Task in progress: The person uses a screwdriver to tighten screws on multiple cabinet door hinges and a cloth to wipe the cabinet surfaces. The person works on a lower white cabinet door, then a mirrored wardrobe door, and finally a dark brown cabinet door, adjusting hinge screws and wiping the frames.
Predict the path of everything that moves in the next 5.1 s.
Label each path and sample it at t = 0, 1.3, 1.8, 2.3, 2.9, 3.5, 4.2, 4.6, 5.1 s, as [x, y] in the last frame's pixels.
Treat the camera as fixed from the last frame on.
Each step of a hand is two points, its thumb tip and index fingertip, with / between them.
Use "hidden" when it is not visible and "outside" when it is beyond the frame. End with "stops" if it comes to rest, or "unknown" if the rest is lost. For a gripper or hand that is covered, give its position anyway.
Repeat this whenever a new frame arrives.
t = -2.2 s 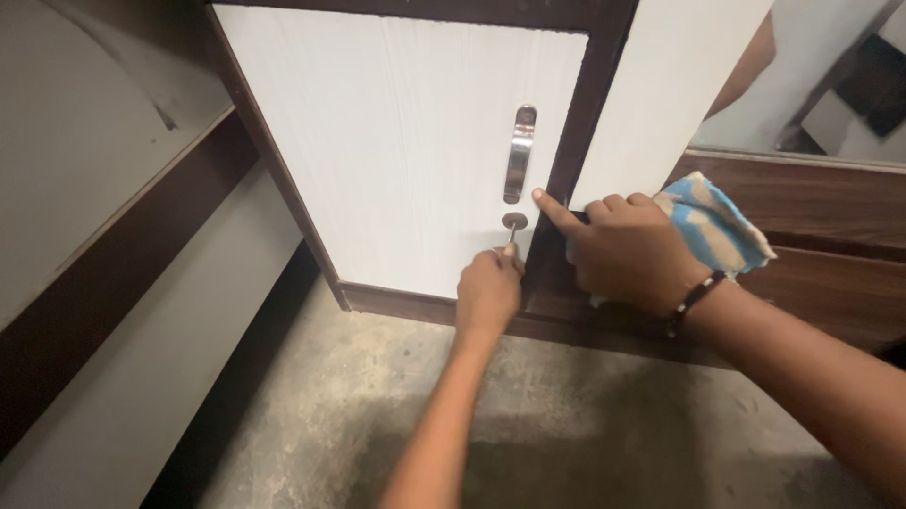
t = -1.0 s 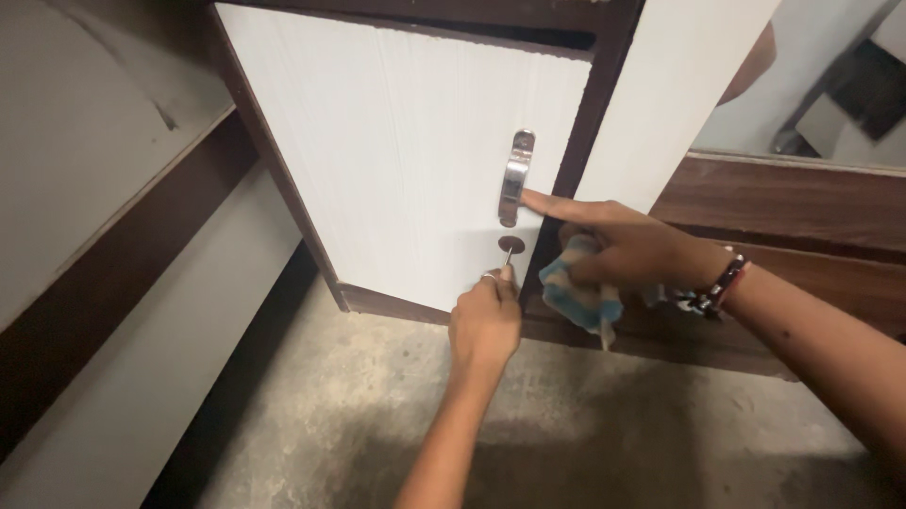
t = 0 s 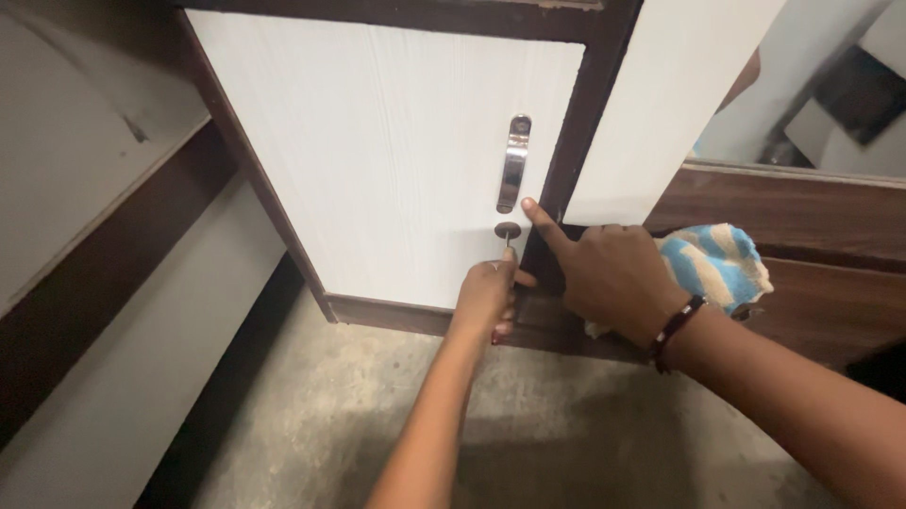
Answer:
screwdriver with magenta handle: [507, 256] [499, 255] [498, 250] [498, 255] [502, 252] [498, 253] [499, 253] [508, 270] [470, 257]
blue and cream striped cloth: [704, 269] [706, 261] [702, 262] [704, 258] [704, 258] [703, 255] [704, 252] [710, 252] [565, 278]
left hand: [507, 253]/[529, 285] [492, 261]/[489, 268] [502, 269]/[497, 268] [493, 255]/[504, 272] [503, 248]/[506, 274] [502, 261]/[494, 273] [498, 248]/[504, 271] [507, 276]/[512, 286] [469, 261]/[469, 279]
right hand: [577, 274]/[532, 201] [577, 271]/[530, 201] [561, 279]/[530, 201] [575, 272]/[530, 199] [572, 271]/[530, 202] [573, 267]/[528, 200] [576, 269]/[530, 200] [580, 264]/[525, 196] [542, 235]/[506, 164]

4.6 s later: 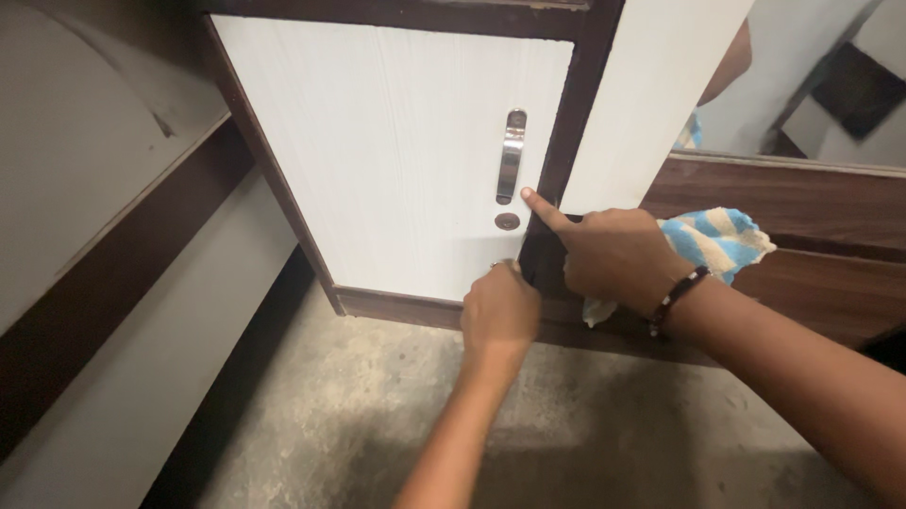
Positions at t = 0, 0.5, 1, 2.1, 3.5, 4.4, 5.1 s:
screwdriver with magenta handle: [512, 264] [475, 252] [500, 254] [502, 258] [498, 255] [488, 270] [517, 265]
blue and cream striped cloth: [706, 245] [566, 270] [598, 266] [687, 248] [685, 236] [590, 270] [697, 221]
left hand: [511, 270]/[516, 280] [475, 255]/[475, 273] [494, 262]/[501, 271] [497, 251]/[529, 257] [504, 263]/[501, 277] [491, 270]/[493, 294] [521, 281]/[516, 285]
right hand: [581, 258]/[529, 192] [543, 228]/[510, 162] [574, 236]/[535, 179] [574, 269]/[555, 224] [561, 258]/[541, 216] [553, 266]/[532, 220] [579, 243]/[525, 175]

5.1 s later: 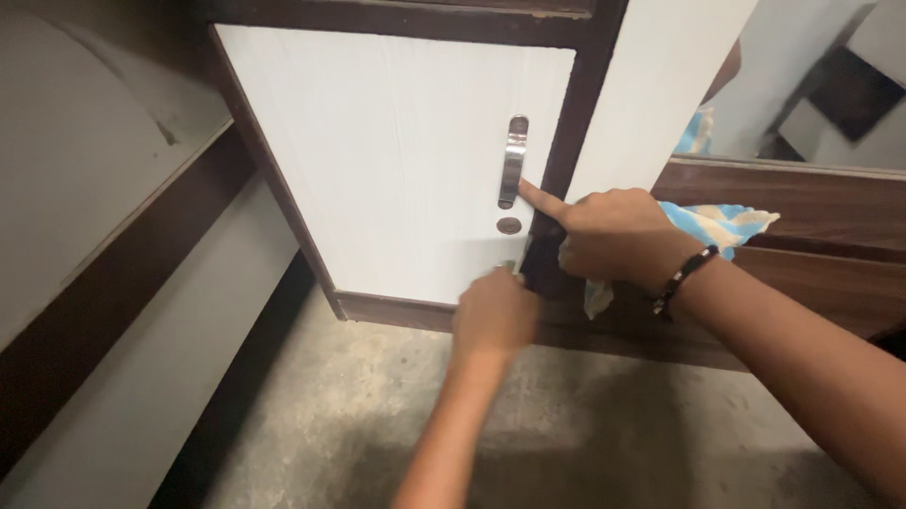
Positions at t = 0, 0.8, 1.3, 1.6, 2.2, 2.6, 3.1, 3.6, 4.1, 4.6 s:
screwdriver with magenta handle: [518, 271] [472, 186] [476, 189] [475, 206] [471, 221] [489, 283] [483, 276] [492, 263] stops
blue and cream striped cloth: [701, 229] [611, 235] [582, 248] [563, 272] [567, 288] [604, 281] [645, 196] [654, 195] [647, 194] [645, 194]
left hand: [522, 287]/[517, 291] [504, 192]/[498, 195] [504, 193]/[497, 199] [503, 210]/[499, 206] [499, 227]/[490, 228] [479, 281]/[478, 284] [483, 275]/[481, 280] [488, 275]/[482, 270] [484, 291]/[481, 268] [486, 288]/[481, 266]
right hand: [581, 250]/[526, 181] [519, 270]/[506, 253] [526, 292]/[504, 270] [509, 285]/[495, 274] [545, 328]/[546, 319] [570, 333]/[547, 311] [553, 211]/[519, 168] [568, 206]/[520, 165] stops

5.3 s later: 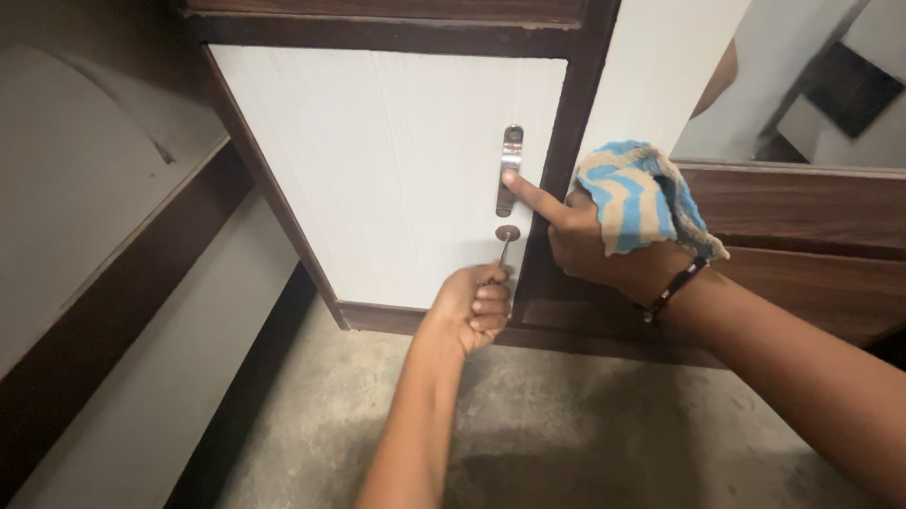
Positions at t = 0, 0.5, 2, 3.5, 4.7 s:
screwdriver with magenta handle: [501, 263] [503, 273] [459, 262] [432, 260] [562, 252]
blue and cream striped cloth: [641, 198] [655, 201] [538, 257] [578, 269] [617, 305]
left hand: [498, 261]/[494, 277] [496, 278]/[498, 296] [461, 257]/[466, 281] [424, 252]/[449, 261] [562, 268]/[546, 270]
right hand: [564, 217]/[514, 170] [566, 232]/[534, 172] [511, 189]/[501, 209] [542, 293]/[503, 273] [568, 362]/[573, 350]

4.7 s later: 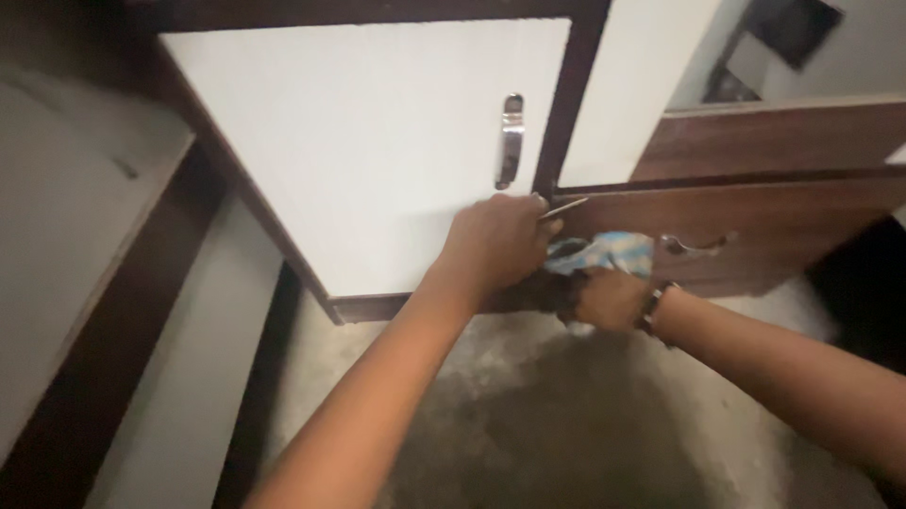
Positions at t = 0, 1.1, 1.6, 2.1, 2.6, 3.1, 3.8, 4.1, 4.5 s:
screwdriver with magenta handle: [551, 213] [542, 164] [558, 149] [581, 99] outside outside outside outside hidden
blue and cream striped cloth: [602, 257] [630, 229] [736, 126] outside outside outside hidden hidden hidden
left hand: [553, 229]/[536, 233] [540, 179]/[519, 143] [560, 164]/[553, 150] [589, 114]/[588, 79] outside outside outside outside unknown
right hand: [562, 318]/[564, 306] [561, 264]/[535, 235] [739, 146]/[759, 105] outside outside outside unknown

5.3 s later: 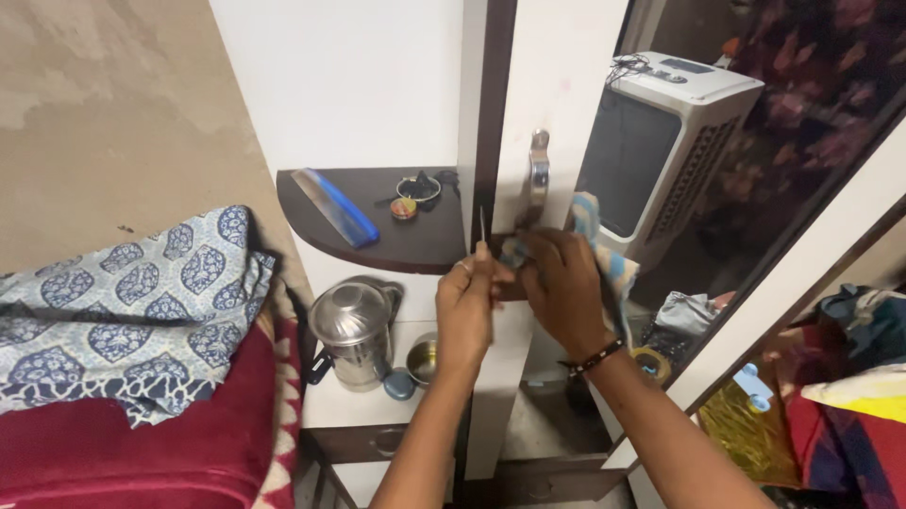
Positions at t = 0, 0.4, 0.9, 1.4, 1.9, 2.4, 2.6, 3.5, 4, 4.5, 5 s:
screwdriver with magenta handle: [483, 240] [546, 238] [589, 242] [639, 225] [636, 220] [649, 223] [645, 214] [657, 228] [646, 227] [622, 215] [625, 327]
blue and cream striped cloth: [587, 254] [554, 333] [534, 346] [502, 368] [503, 367] [500, 365] [507, 371] [504, 375] [500, 370] [471, 347] [446, 357]
left hand: [485, 252]/[508, 278] [544, 243]/[561, 260] [576, 249]/[599, 248] [580, 283]/[589, 257] [586, 265]/[602, 262] [587, 270]/[600, 267] [588, 260]/[601, 264] [595, 259]/[601, 271] [592, 266]/[603, 271] [544, 269]/[565, 254] [533, 290]/[573, 244]
right hand: [531, 265]/[534, 238] [562, 274]/[561, 260] [575, 298]/[567, 283] [647, 261]/[653, 231] [638, 250]/[650, 237] [653, 254]/[669, 259] [645, 239]/[671, 235] [658, 287]/[680, 256] [639, 236]/[654, 239] [617, 230]/[632, 224] [622, 344]/[621, 329]

